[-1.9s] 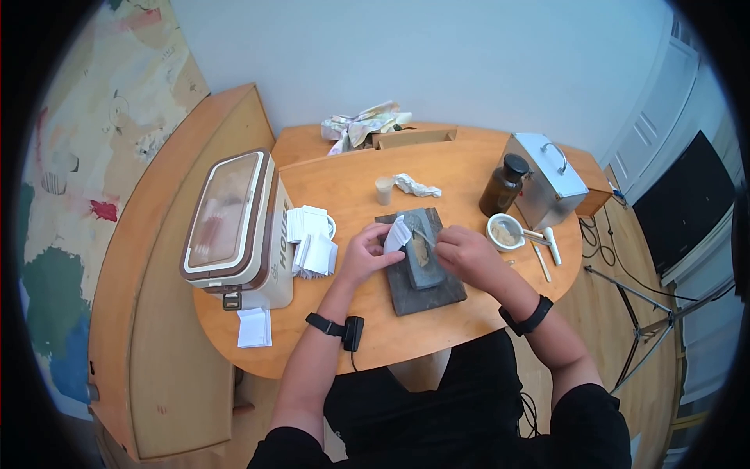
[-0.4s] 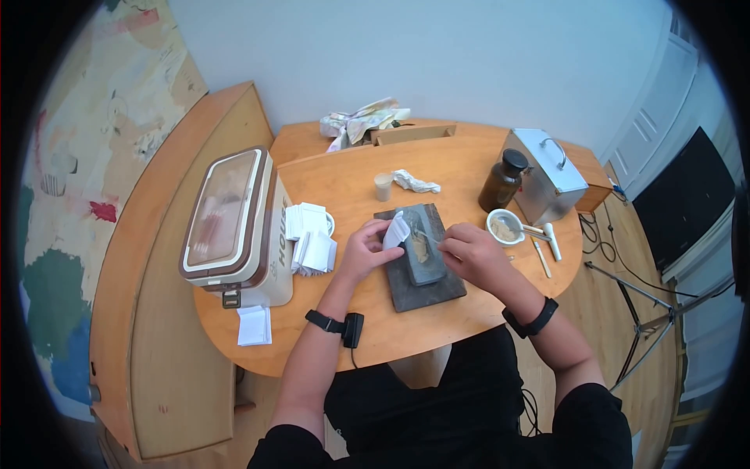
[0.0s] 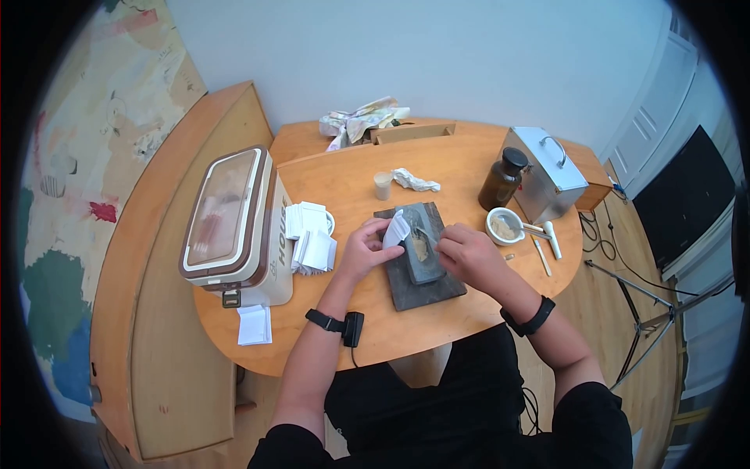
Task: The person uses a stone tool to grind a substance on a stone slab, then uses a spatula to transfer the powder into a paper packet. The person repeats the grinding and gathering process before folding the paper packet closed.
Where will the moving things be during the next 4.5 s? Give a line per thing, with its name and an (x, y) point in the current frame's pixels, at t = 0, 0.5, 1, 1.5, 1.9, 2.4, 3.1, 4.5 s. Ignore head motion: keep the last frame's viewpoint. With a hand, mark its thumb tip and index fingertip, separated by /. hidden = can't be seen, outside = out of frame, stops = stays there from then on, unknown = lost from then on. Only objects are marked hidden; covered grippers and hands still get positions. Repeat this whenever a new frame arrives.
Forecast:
thin metal spatula: (428, 237) (428, 253) (430, 249) (429, 247) (432, 256) (434, 257) (424, 252) (434, 247)

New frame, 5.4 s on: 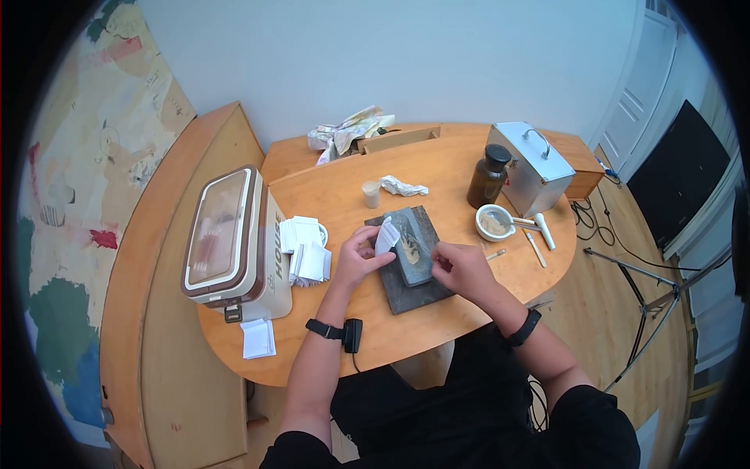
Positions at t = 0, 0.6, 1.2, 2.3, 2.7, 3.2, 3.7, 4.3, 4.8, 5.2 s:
white paper packet: (387, 237) (386, 237) (387, 236) (386, 237) (387, 236) (387, 236) (387, 237) (387, 237) (386, 236) (370, 229)
thin metal spatula: (423, 251) (424, 251) (419, 248) (428, 269) (419, 257) (414, 246) (429, 268) (419, 237) (424, 238) (462, 237)
left hand: (394, 257)/(387, 230) (394, 257)/(387, 230) (394, 257)/(388, 231) (394, 256)/(387, 230) (394, 257)/(387, 230) (394, 257)/(387, 229) (393, 258)/(387, 231) (394, 257)/(387, 230) (392, 256)/(386, 229) (368, 235)/(371, 220)
right hand: (435, 263)/(436, 257) (436, 259)/(432, 254) (435, 256)/(431, 251) (445, 281)/(440, 274) (430, 275)/(428, 266) (426, 258)/(424, 250) (444, 276)/(442, 270) (435, 255)/(433, 247) (447, 259)/(444, 250) (484, 257)/(481, 249)

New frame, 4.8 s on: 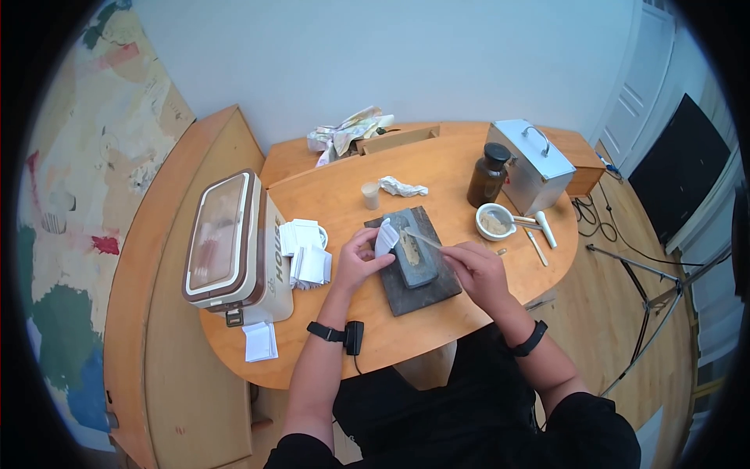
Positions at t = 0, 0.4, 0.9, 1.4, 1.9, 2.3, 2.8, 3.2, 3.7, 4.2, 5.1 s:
white paper packet: (386, 238) (369, 231) (361, 241) (373, 290) (397, 308) (414, 329) (415, 337) (412, 339) (405, 347) (400, 347) (298, 323)
thin metal spatula: (423, 239) (462, 237) (503, 247) (501, 260) (496, 264) stops
left hand: (392, 257)/(385, 230) (367, 237)/(370, 221) (373, 244)/(369, 226) (386, 291)/(383, 271) (410, 306)/(410, 292) (407, 315)/(409, 298) (398, 326)/(399, 314) (399, 334)/(395, 320) (390, 339)/(393, 332) (387, 340)/(387, 331) (296, 327)/(286, 316)
right hand: (446, 260)/(443, 251) (484, 257)/(481, 249) (519, 259)/(515, 255) (514, 268)/(512, 265) (494, 274)/(494, 267) (434, 314)/(428, 303) (433, 323)/(424, 314) (424, 326)/(417, 316) (411, 334)/(408, 327) (407, 335)/(404, 331) (467, 311)/(466, 308)

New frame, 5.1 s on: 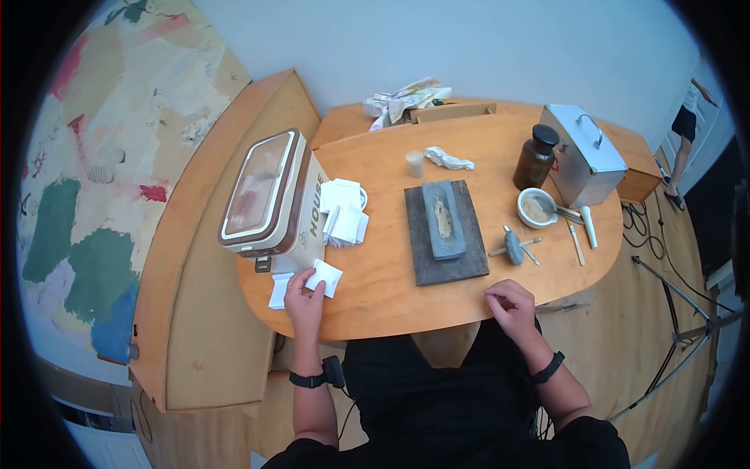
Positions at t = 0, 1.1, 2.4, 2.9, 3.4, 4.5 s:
metal spoon: (558, 212) (557, 207) (556, 210) (554, 209) hidden (467, 206)
left hand: (321, 281)/(313, 270) (359, 291)/(355, 282) stops
right hand: (489, 295)/(488, 292) (567, 211)/(562, 206) (570, 210)/(564, 211) (575, 208)/(569, 209) unknown

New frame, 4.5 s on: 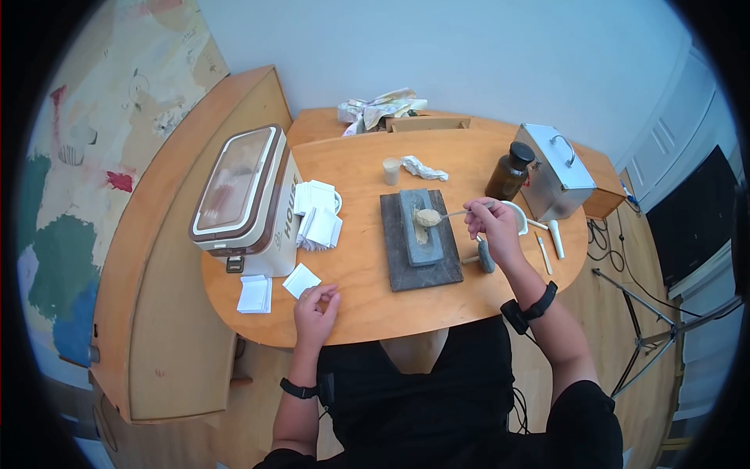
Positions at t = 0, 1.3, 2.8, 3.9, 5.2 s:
metal spoon: (446, 215) (439, 209) (456, 225) (457, 232) (441, 219)
right hand: (474, 203)/(466, 208) (453, 210)/(450, 208) (471, 243)/(468, 238) (467, 251)/(466, 245) (448, 240)/(449, 233)

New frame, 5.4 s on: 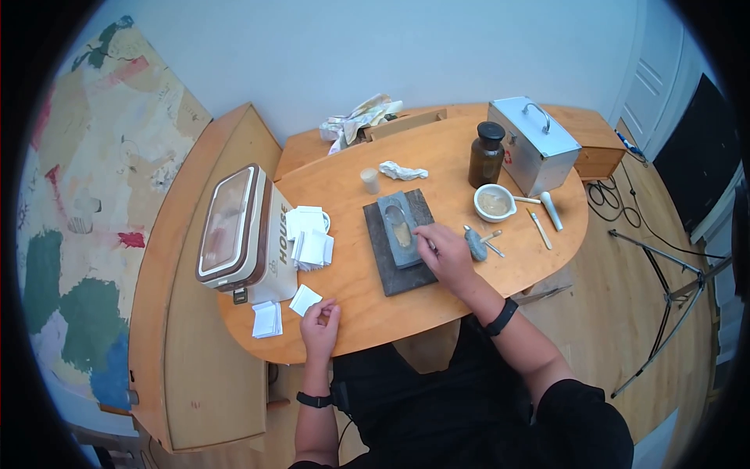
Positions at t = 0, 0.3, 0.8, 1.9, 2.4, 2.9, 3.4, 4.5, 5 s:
metal spoon: (407, 225) (392, 215) (401, 218) (536, 205) (508, 208) (513, 207) (508, 193) (502, 203) (505, 206)
right hand: (420, 237)/(418, 230) (407, 226)/(405, 218) (416, 230)/(413, 223) (549, 216)/(545, 210) (520, 212)/(517, 208) (526, 207)/(521, 205) (522, 198)/(518, 195) (513, 203)/(509, 201) (520, 202)/(515, 201)

